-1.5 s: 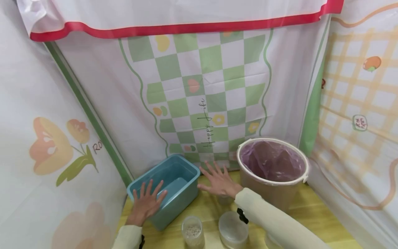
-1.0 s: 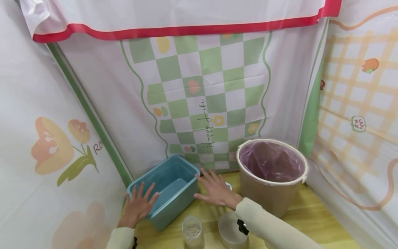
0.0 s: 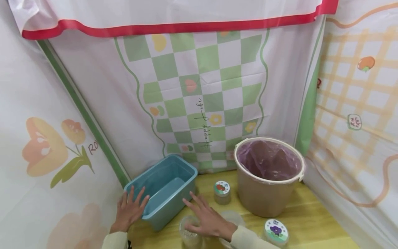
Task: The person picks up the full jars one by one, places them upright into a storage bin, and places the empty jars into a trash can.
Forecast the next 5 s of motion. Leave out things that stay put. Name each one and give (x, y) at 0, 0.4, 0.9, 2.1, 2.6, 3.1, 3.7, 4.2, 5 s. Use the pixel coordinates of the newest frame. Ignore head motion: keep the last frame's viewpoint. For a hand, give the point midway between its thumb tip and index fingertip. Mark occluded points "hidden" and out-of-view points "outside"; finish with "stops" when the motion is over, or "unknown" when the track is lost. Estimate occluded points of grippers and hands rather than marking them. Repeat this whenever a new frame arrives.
small clear jar with beige contents: (190, 232) (190, 232) (188, 232) (185, 211) (181, 199) (173, 183) (169, 168) (168, 159) (167, 160)
right hand: (193, 212) (190, 224) (191, 232) (189, 211) (184, 195) (176, 176) (171, 160) (169, 152) (168, 154)

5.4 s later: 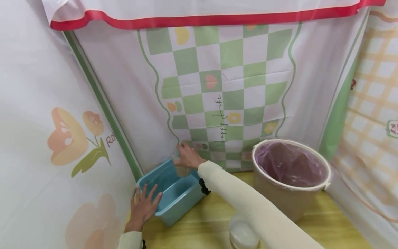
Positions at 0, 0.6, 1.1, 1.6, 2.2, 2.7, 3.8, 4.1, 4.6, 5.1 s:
small clear jar with beige contents: (181, 163) (181, 174) (181, 179) (188, 184) stops
left hand: (166, 189) (167, 190) (167, 190) (169, 190) (167, 189) (167, 190) (193, 189) (206, 193) (233, 206) (249, 219)
right hand: (184, 155) (183, 167) (186, 174) (186, 176) (190, 181) (206, 191) (245, 201) (263, 198) (297, 178) (325, 153)

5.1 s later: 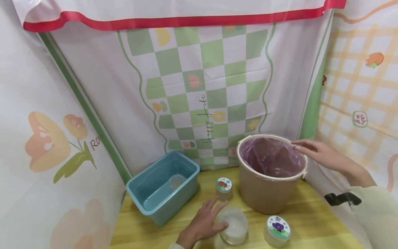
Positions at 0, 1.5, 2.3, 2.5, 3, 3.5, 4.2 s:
wide clear jar with plain lid: (233, 225) (234, 225) (234, 226) (231, 224) (221, 204) (220, 175) (249, 146)
left hand: (236, 212) (247, 228) (245, 227) (243, 225) (233, 205) (231, 177) (259, 148)

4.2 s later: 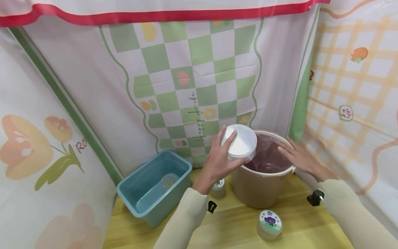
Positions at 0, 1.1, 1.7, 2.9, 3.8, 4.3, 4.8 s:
wide clear jar with plain lid: (239, 144) (255, 149) hidden hidden hidden hidden hidden
left hand: (250, 145) (266, 147) (272, 151) (231, 155) (229, 178) (227, 183) (226, 186)

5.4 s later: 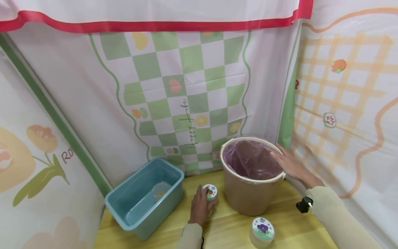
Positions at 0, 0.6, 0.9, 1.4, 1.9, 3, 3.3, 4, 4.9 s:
small jar with orange picture lid: (210, 196) (210, 193) (208, 192) (204, 177) (207, 156) (244, 153) (247, 174) hidden hidden
left hand: (219, 194) (220, 191) (218, 189) (214, 175) (217, 155) (253, 152) (255, 154) (252, 179) (267, 221)

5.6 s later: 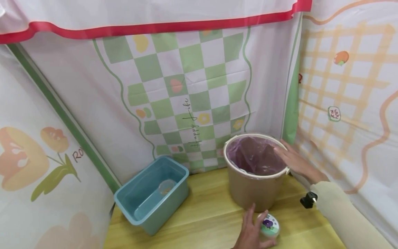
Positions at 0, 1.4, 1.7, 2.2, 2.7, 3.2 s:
jar with purple flower lid: (268, 229) (241, 217) (224, 201) (210, 171) (220, 146) (242, 147)
left hand: (280, 227) (253, 216) (236, 199) (222, 168) (232, 146) (252, 145)

